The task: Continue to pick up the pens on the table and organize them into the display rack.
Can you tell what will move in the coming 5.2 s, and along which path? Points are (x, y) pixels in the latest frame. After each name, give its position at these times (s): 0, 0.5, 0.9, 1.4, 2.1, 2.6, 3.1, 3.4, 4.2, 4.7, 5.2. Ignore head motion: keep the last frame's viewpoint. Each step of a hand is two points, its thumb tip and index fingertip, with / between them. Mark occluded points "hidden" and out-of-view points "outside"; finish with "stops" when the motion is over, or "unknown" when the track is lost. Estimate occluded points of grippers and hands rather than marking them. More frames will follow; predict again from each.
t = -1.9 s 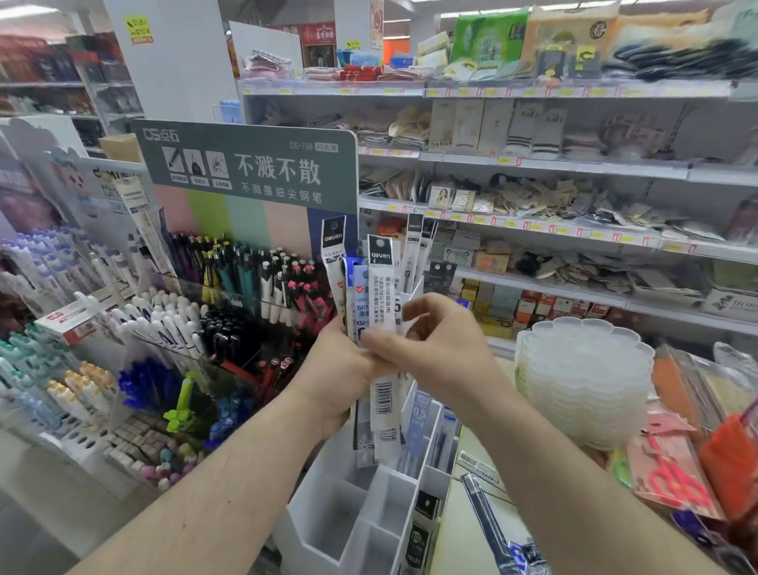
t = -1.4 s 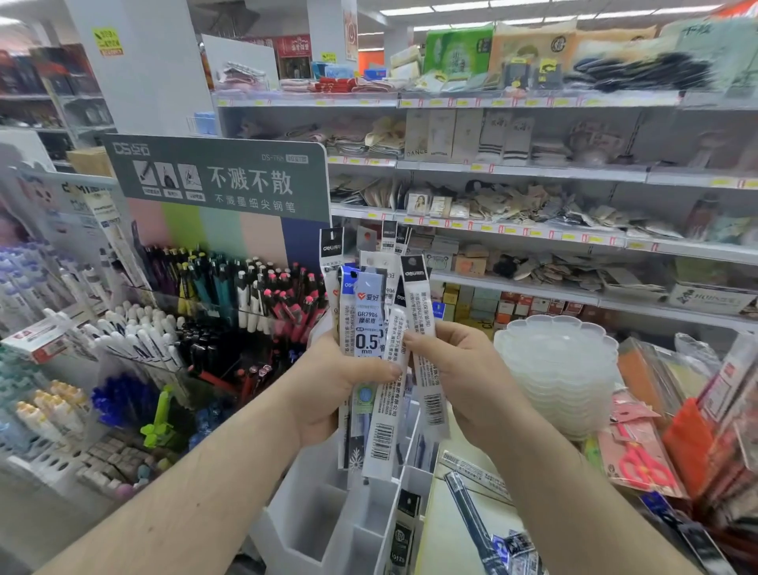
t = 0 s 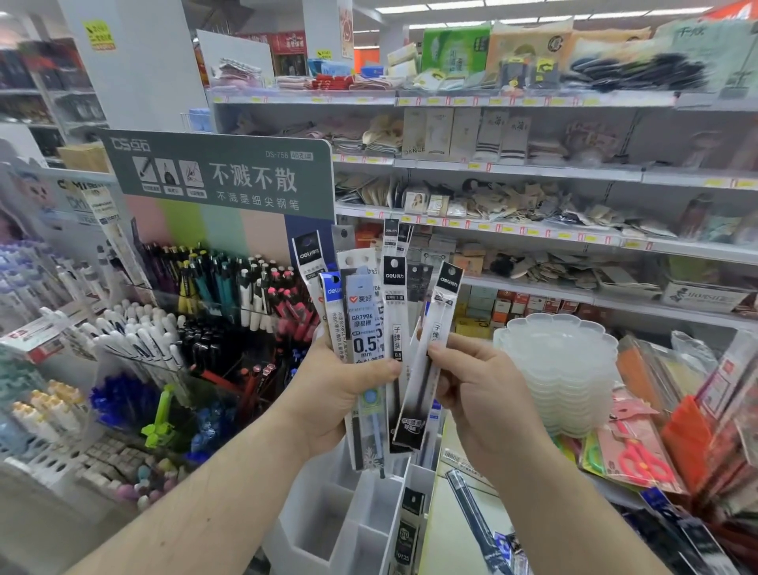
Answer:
bunch of packaged pen refills: (359, 356) (351, 347) (356, 351) (337, 342) (336, 343) (344, 353) (342, 348) (350, 351) (294, 314) (260, 324) (264, 330)
black-topped white refill packs: (428, 356) (425, 340) (401, 351) (418, 232) (398, 256) stops
light blue 0.5 refill packs: (368, 368) (358, 359) (363, 364) (352, 350) (351, 351) (388, 357) (409, 357) (397, 364) (442, 287) (417, 270) (370, 296)
gray refill pack: hidden hidden hidden hidden hidden (353, 353) (350, 360) (359, 362) (312, 328) (275, 338) (283, 343)
blue-topped white refill pack: (341, 350) (333, 347) (342, 353) (320, 349) (321, 348) (333, 353) (330, 355) (338, 357) (282, 329) (245, 336) (252, 343)
left hand: (399, 375)/(396, 336) (385, 359)/(381, 334) (391, 350)/(388, 327) (368, 338)/(363, 330) (376, 342)/(369, 327) (381, 371)/(388, 329) (385, 365)/(383, 329) (394, 362)/(386, 326) (342, 307)/(328, 300) (306, 313)/(294, 309) (313, 323)/(305, 319)
right hand: (423, 347)/(404, 342) (425, 339)/(420, 342) (397, 353)/(397, 355) (411, 237)/(414, 245) (388, 270)/(394, 286) (368, 337)/(383, 349) (406, 314)/(414, 340) (391, 323)/(404, 338) (454, 262)/(452, 282) (421, 255)/(426, 265) (375, 280)/(386, 286)

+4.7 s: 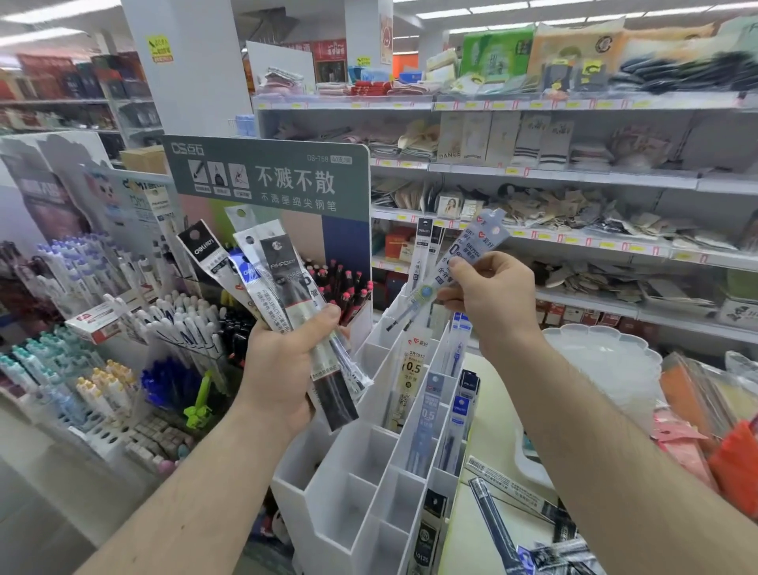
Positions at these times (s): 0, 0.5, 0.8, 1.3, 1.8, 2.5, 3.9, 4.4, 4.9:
bunch of packaged pen refills: (296, 318) (299, 323) (307, 325) (326, 335) (321, 336) (361, 341) (358, 338) (365, 349) (365, 346)
light blue 0.5 refill packs: (448, 273) (399, 297) (413, 274) (391, 312) (414, 277) hidden hidden hidden hidden
gray refill pack: (309, 332) (316, 337) (321, 339) (342, 347) (336, 350) (369, 350) (499, 322) (450, 294) (434, 296)
white 0.5 refill packs: hidden hidden hidden hidden hidden hidden (378, 328) (386, 344) (388, 338)
blue-topped white refill pack: (282, 328) (288, 335) (295, 335) (315, 339) (309, 343) (347, 341) (352, 360) stops
left hand: (338, 309)/(327, 305) (345, 320)/(338, 315) (352, 321)/(342, 312) (372, 332)/(369, 319) (368, 336)/(360, 325) (393, 327)/(393, 328) (395, 343)/(391, 321) (400, 350)/(396, 330) (397, 346)/(397, 331)
right hand: (453, 258)/(458, 268) (406, 281)/(417, 288) (421, 260)/(425, 262) (384, 320)/(401, 320) (410, 279)/(416, 278) (394, 325)/(407, 306) (524, 302)/(516, 312) (462, 286)/(454, 295) (445, 291)/(446, 292)

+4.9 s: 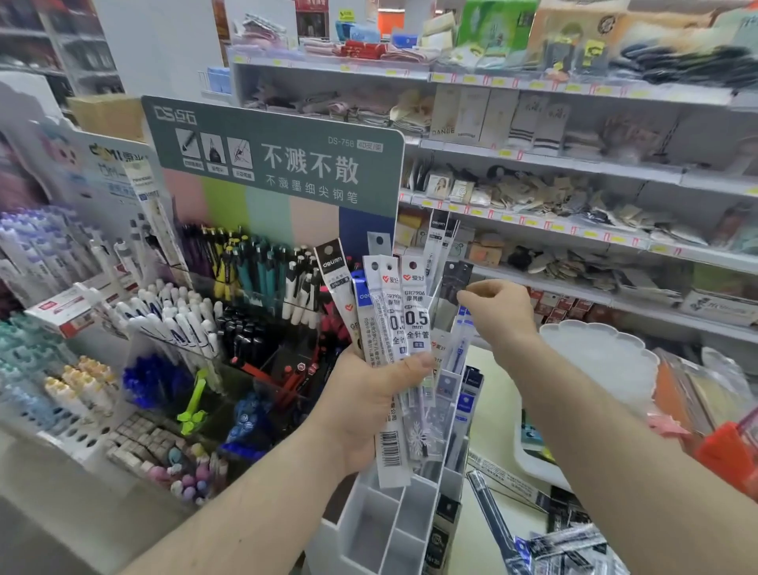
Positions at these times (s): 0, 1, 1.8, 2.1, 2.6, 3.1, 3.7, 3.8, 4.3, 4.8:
bunch of packaged pen refills: (391, 358) (386, 372) (312, 335) (315, 340) (338, 335) (406, 359) (409, 369) (411, 369) (411, 367) (347, 326)
white 0.5 refill packs: (417, 350) (444, 367) (456, 289) (421, 307) (413, 367) hidden hidden hidden hidden (416, 377)
clear 0.5 refill pack: hidden hidden (335, 325) (339, 331) (363, 323) (446, 363) (509, 364) (513, 364) (471, 366) (522, 325)
pink refill pack: hidden hidden hidden hidden hidden hidden (447, 367) (450, 367) (452, 364) (377, 311)
blue-topped white refill pack: (380, 377) (387, 384) (309, 354) (309, 363) (331, 354) (401, 377) (404, 384) (405, 385) (405, 385) (334, 342)
gray refill pack: hidden hidden hidden hidden hidden (425, 317) (425, 328) (427, 328) (428, 330) (348, 283)
left hand: (432, 363)/(422, 340) (439, 372)/(440, 343) (350, 322)/(362, 319) (351, 332)/(363, 323) (374, 325)/(384, 310) (465, 375)/(465, 338) (447, 378)/(449, 350) (447, 379)/(446, 352) (452, 381)/(455, 348) (384, 337)/(391, 314)
right hand: (460, 290)/(461, 291) (444, 352)/(444, 323) (454, 289)/(456, 304) (419, 303)/(423, 327) (392, 341)/(395, 357) (437, 331)/(439, 343) (502, 337)/(500, 334) (508, 345)/(510, 340) (467, 362)/(480, 352) (531, 321)/(537, 320)

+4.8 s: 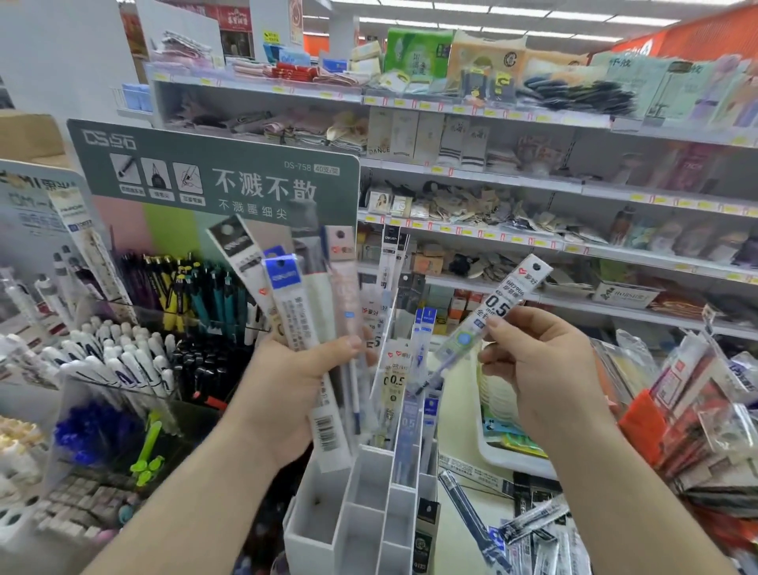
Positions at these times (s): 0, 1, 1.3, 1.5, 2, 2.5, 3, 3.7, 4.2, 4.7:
bunch of packaged pen refills: (322, 344) (340, 367) (358, 367) (370, 372) (378, 383) (379, 391) (383, 391) (373, 382) stops
pink refill pack: (351, 326) (387, 354) (468, 354) (431, 401) hidden hidden hidden hidden hidden hidden
blue-topped white refill pack: (310, 362) (341, 383) (350, 381) (360, 388) (369, 400) (415, 403) (449, 379) (485, 338) (416, 348) (420, 351)
gray refill pack: (320, 302) (361, 325) (366, 330) (380, 335) (391, 350) (401, 352) (411, 353) (394, 345) stops
navy-topped refill packs: hidden hidden hidden hidden hidden (393, 425) (393, 416) (381, 409) stops
black and gold refill pack: hidden hidden hidden hidden hidden (378, 413) (370, 411) (359, 406) stops
left hand: (360, 351)/(364, 328) (391, 370)/(394, 346) (393, 368)/(400, 361) (405, 377)/(409, 368) (417, 393)/(425, 382) (421, 408)/(432, 375) (410, 395)/(420, 372) (395, 387)/(408, 369) (402, 394)/(413, 374) (398, 390)/(404, 369)
right hand: (487, 321)/(492, 320) (382, 317)/(391, 335) (479, 329)/(477, 341) (435, 386)/(433, 397) (434, 385)/(443, 402) (395, 374)/(411, 374) (445, 344)/(443, 338) (484, 338)/(478, 345) (416, 355)/(422, 360) (408, 302)/(406, 315)

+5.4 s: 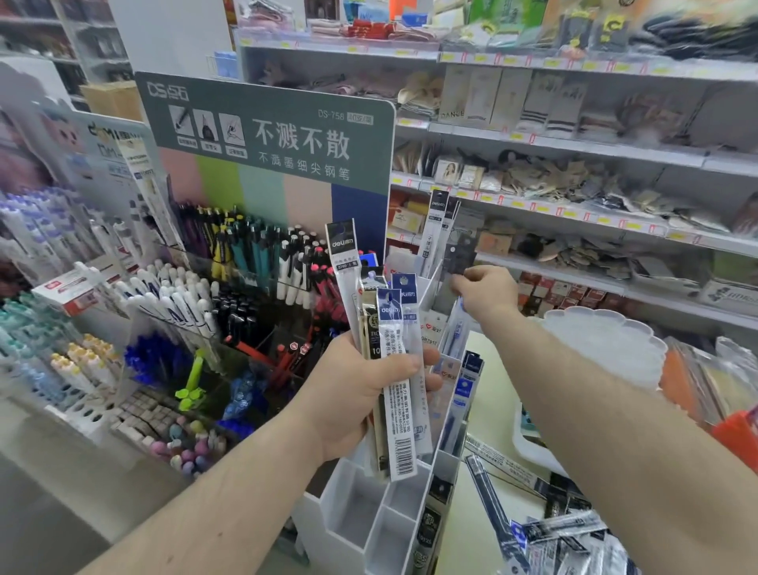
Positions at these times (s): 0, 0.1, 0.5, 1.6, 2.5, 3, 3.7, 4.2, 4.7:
bunch of packaged pen refills: (383, 356) (382, 355) (389, 357) (396, 357) (395, 353) (413, 349) (391, 350) (387, 351) (396, 366)
navy-topped refill packs: (397, 382) (397, 381) (407, 378) (425, 369) (556, 353) (490, 366) (464, 390) stops
black and gold refill pack: (377, 373) (377, 373) (382, 378) (395, 377) (394, 375) (412, 368) (393, 366) (389, 367) (416, 410)
blue-topped clear refill pack: hidden hidden hidden hidden (417, 367) (435, 363) (414, 358) (411, 364) (414, 367)
left hand: (412, 361)/(423, 339) (412, 361)/(423, 339) (423, 358)/(431, 341) (430, 350)/(444, 342) (428, 356)/(437, 350) (450, 351)/(460, 351) (434, 348)/(443, 348) (431, 357)/(437, 348) (431, 399)/(460, 372)
right hand: (451, 274)/(450, 281) (441, 291)/(440, 296) (444, 281)/(448, 290) (443, 335)/(441, 317) (566, 337)/(565, 346) (489, 356)/(493, 359) (472, 388)/(469, 394) (486, 363)/(480, 350) (416, 341)/(419, 356)

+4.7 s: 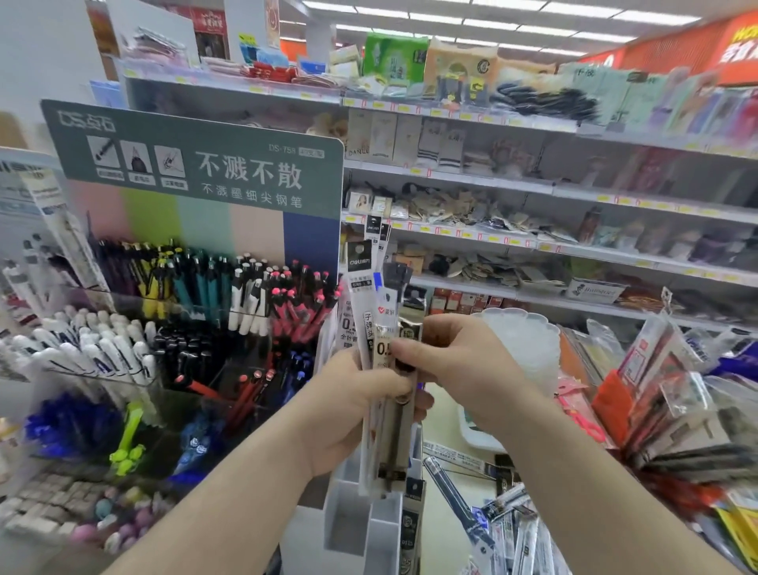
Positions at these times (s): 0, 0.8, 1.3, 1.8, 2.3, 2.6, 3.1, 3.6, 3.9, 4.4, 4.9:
bunch of packaged pen refills: (373, 370) (371, 373) (375, 367) (374, 373) (366, 376) (366, 375) (359, 364) (360, 363) (360, 361) (360, 365) (363, 368)
black and gold refill pack: (400, 403) (460, 369) (425, 511) (413, 535) stops
blue-topped clear refill pack: (387, 368) (388, 373) (393, 374) (397, 374) (449, 339) (470, 363) (427, 322) (401, 342) (402, 341) (443, 372) (414, 421)
left hand: (411, 391)/(429, 365) (384, 360)/(391, 351) (391, 364)/(397, 356) (394, 366)/(402, 360) (389, 352)/(400, 353) (394, 349)/(392, 356) (385, 338)/(381, 341) (391, 346)/(386, 340) (390, 347)/(384, 343) stops
right hand: (388, 344)/(396, 354) (462, 333)/(462, 352) (422, 499)/(437, 506) (416, 465)/(434, 471) (449, 313)/(448, 322) (475, 348)/(475, 361) (437, 308)/(433, 324) (395, 338)/(400, 346) (398, 334)/(405, 343) (447, 361)/(453, 377) (409, 419)/(416, 433)

